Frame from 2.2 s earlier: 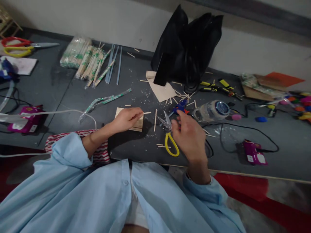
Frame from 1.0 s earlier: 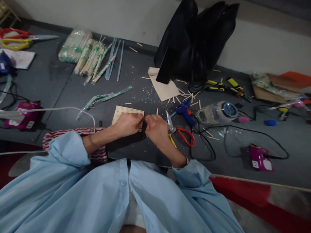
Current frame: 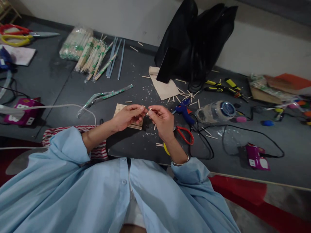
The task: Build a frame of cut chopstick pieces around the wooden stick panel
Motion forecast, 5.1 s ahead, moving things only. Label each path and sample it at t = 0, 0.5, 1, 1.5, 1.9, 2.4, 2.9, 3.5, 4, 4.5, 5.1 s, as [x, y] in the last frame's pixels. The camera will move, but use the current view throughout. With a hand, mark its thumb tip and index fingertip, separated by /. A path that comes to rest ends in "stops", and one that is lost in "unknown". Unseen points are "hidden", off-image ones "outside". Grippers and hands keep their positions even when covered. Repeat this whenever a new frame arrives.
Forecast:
cut chopstick piece: [146, 77] [146, 77] [146, 77] [146, 77] [146, 77] [146, 77] [146, 77] [146, 77] [146, 77] [141, 78] [149, 114]
left hand: [148, 107]/[146, 112] [149, 109]/[148, 115] [150, 110]/[145, 117] [151, 111]/[144, 118] [150, 112]/[144, 119] [132, 101]/[131, 104] [127, 99]/[126, 98] [133, 101]/[135, 99] [137, 100]/[137, 100] [138, 96]/[139, 96] [148, 113]/[144, 116]
right hand: [148, 110]/[148, 107] [146, 110]/[145, 109] [146, 111]/[145, 110] [148, 111]/[144, 109] [147, 112]/[145, 111] [161, 106]/[158, 110] [159, 109]/[161, 111] [155, 111]/[154, 113] [153, 95]/[153, 95] [144, 78]/[142, 78] [147, 113]/[146, 107]

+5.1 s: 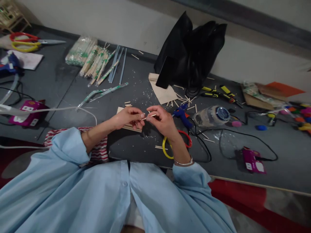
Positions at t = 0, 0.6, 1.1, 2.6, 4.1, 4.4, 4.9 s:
scissors with red and yellow handles: [174, 138] [174, 138] [174, 138] [175, 136] [153, 126] stops
cut chopstick piece: [149, 117] [142, 107] [143, 109] [138, 101] [147, 112] stops
left hand: [148, 116]/[144, 119] [144, 110]/[143, 112] [145, 113]/[145, 114] [143, 105]/[142, 107] [141, 116]/[140, 121] [142, 116]/[140, 120] [145, 115]/[142, 119]
right hand: [147, 116]/[146, 110] [144, 118]/[150, 103] [143, 118]/[146, 105] [174, 140]/[178, 129] [155, 130]/[149, 119] [155, 129]/[149, 123] [152, 129]/[148, 123]

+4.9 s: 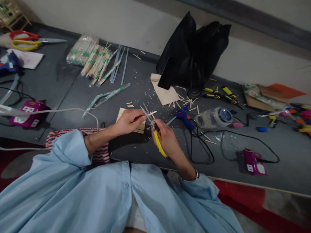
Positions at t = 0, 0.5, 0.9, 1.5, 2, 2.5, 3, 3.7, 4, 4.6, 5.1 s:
scissors with red and yellow handles: [155, 128] [154, 128] [155, 130] [163, 132] [175, 135] stops
cut chopstick piece: [151, 114] [150, 114] [151, 115] [137, 95] [149, 119] [147, 121] hidden hidden hidden hidden hidden
left hand: [147, 117]/[145, 120] [147, 115]/[140, 122] [147, 116]/[142, 121] [134, 95]/[136, 102] [148, 121]/[145, 123] [144, 121]/[142, 123] [146, 115]/[144, 119] [152, 126]/[146, 128] [150, 116]/[145, 118] [151, 117]/[147, 120] [151, 116]/[151, 120]
right hand: [154, 130]/[149, 125] [154, 130]/[149, 123] [156, 131]/[151, 122] [163, 134]/[164, 125] [152, 119]/[148, 116] [149, 120]/[147, 123] [156, 114]/[151, 114] [144, 124]/[149, 120] [143, 126]/[147, 112] [142, 122]/[144, 114] [144, 121]/[145, 114]

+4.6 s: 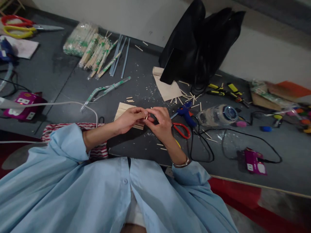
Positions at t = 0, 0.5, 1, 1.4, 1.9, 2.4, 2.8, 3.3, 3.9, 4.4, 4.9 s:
cut chopstick piece: hidden hidden hidden hidden hidden hidden hidden [180, 100] [168, 105] [145, 103] [145, 103]
left hand: [151, 113]/[147, 116] [152, 112]/[152, 116] [152, 113]/[152, 116] [151, 114]/[152, 115] [152, 114]/[152, 118] [130, 93]/[131, 98] [130, 97]/[130, 101] [132, 94]/[133, 97] [145, 102]/[146, 104] [147, 106]/[149, 109] [147, 108]/[149, 110]
right hand: [143, 118]/[145, 110] [144, 117]/[146, 109] [144, 118]/[145, 109] [143, 118]/[145, 108] [144, 118]/[145, 111] [150, 113]/[150, 105] [155, 110]/[155, 103] [185, 103]/[183, 103] [169, 112]/[167, 113] [146, 113]/[147, 116] [146, 112]/[150, 111]

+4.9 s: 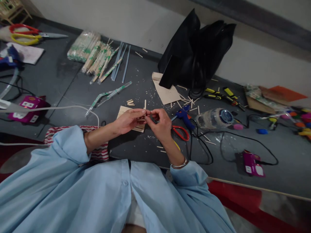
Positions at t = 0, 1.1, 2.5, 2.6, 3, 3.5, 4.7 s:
scissors with red and yellow handles: [174, 134] [169, 132] [158, 127] [156, 126] [155, 127] [156, 128] [156, 130]
cut chopstick piece: [145, 107] [143, 104] [149, 109] [149, 109] [150, 112] [152, 113] [153, 115]
left hand: [148, 111]/[149, 113] [144, 108]/[146, 110] [147, 113]/[145, 120] [147, 114]/[144, 120] [143, 115]/[143, 119] [146, 116]/[145, 120] [152, 117]/[145, 123]
right hand: [146, 115]/[149, 115] [165, 139]/[173, 126] [157, 130]/[154, 119] [155, 130]/[152, 119] [153, 129]/[151, 119] [155, 129]/[151, 124] [157, 131]/[151, 124]

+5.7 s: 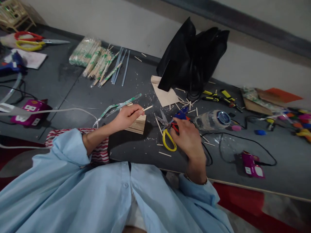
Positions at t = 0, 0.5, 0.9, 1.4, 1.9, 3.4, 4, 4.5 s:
scissors with red and yellow handles: [168, 129] [172, 129] [172, 129] [172, 129] [171, 131] [152, 130] [159, 133] [152, 132]
cut chopstick piece: [148, 108] [147, 122] [147, 119] hidden hidden hidden hidden hidden
left hand: [144, 112]/[143, 116] [143, 123]/[141, 125] [147, 114]/[144, 119] [135, 104]/[136, 106] [134, 102]/[135, 99] [152, 120]/[142, 123] [135, 93]/[132, 103] [154, 122]/[149, 124]
right hand: [170, 126]/[170, 118] [149, 120]/[150, 124] [148, 122]/[145, 117] [166, 117]/[167, 115] [168, 133]/[172, 122] [148, 129]/[155, 124] [155, 131]/[159, 124] [151, 135]/[152, 126]

